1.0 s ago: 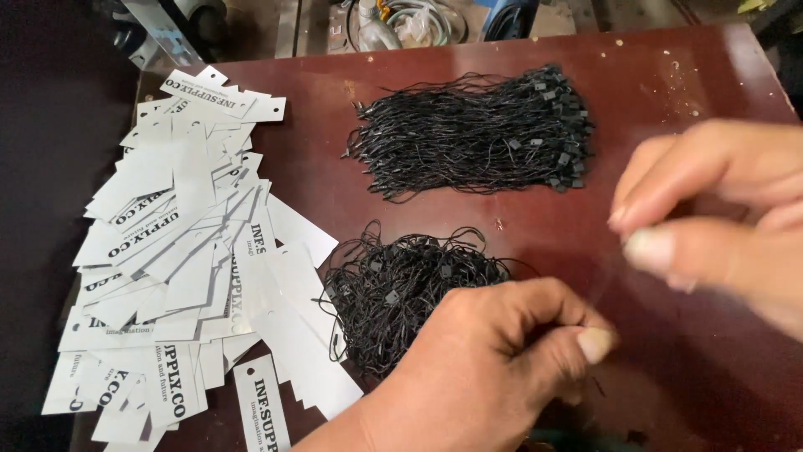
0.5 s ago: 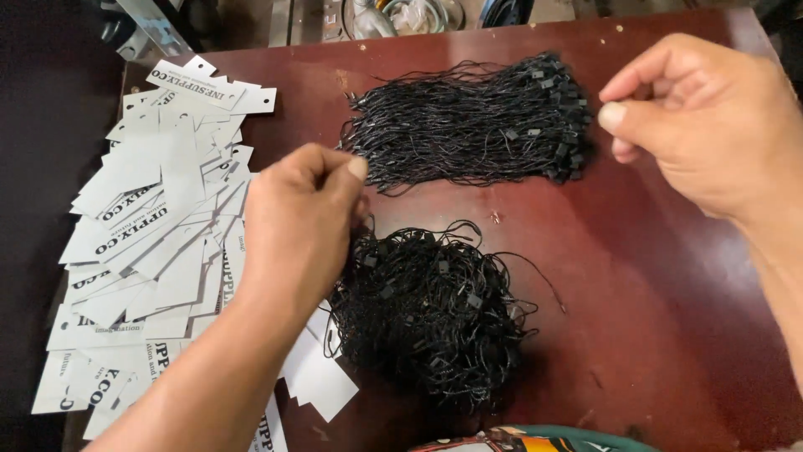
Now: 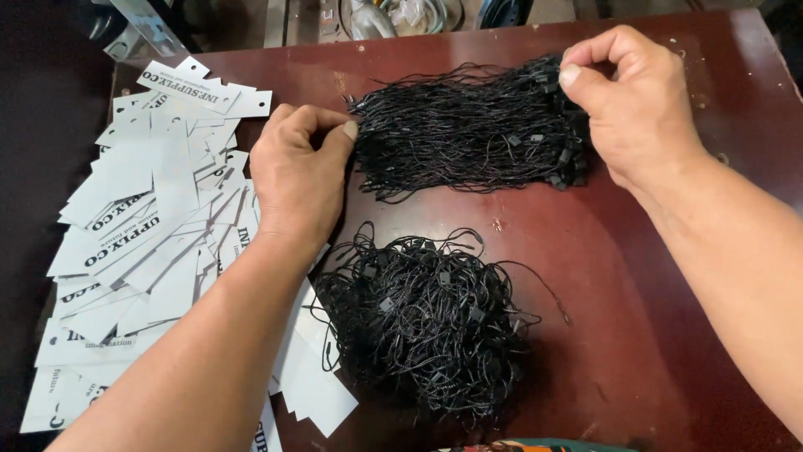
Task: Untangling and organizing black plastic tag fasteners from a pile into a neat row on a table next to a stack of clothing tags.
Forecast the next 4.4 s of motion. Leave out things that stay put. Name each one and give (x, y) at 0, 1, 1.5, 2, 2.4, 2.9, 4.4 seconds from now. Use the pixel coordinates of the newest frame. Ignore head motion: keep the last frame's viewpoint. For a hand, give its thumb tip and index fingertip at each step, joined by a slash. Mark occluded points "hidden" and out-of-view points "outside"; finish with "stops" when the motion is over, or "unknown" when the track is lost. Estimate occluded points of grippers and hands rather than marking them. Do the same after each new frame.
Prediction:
black string tag fastener: hidden hidden hidden (450, 283) (519, 312) (602, 227) (493, 191)
left hand: (348, 125)/(351, 130) (349, 129)/(349, 119) (441, 308)/(441, 283) (432, 308)/(434, 278) (535, 328)/(512, 304) (444, 318)/(431, 332) (344, 226)/(370, 236)
right hand: (564, 75)/(566, 69) (626, 71)/(618, 50) (527, 313)/(513, 296) (462, 277)/(466, 281) (525, 312)/(529, 296) (746, 135)/(756, 152) (631, 149)/(654, 140)

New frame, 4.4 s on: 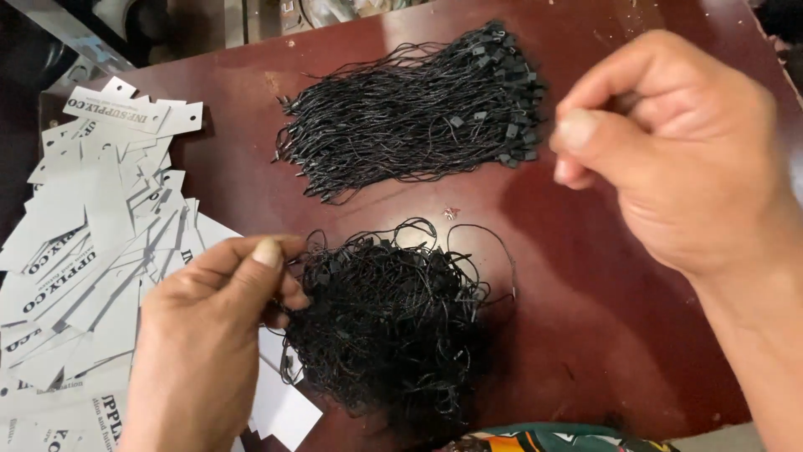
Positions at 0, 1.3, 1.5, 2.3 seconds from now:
black string tag fastener: (420, 187) (416, 91) (420, 90) hidden
left hand: (273, 242)/(306, 247) (308, 129)/(304, 131) (310, 128)/(307, 128) (273, 138)/(272, 116)
right hand: (558, 124)/(578, 112) (530, 53)/(523, 52) (534, 55)/(528, 54) (568, 66)/(560, 46)

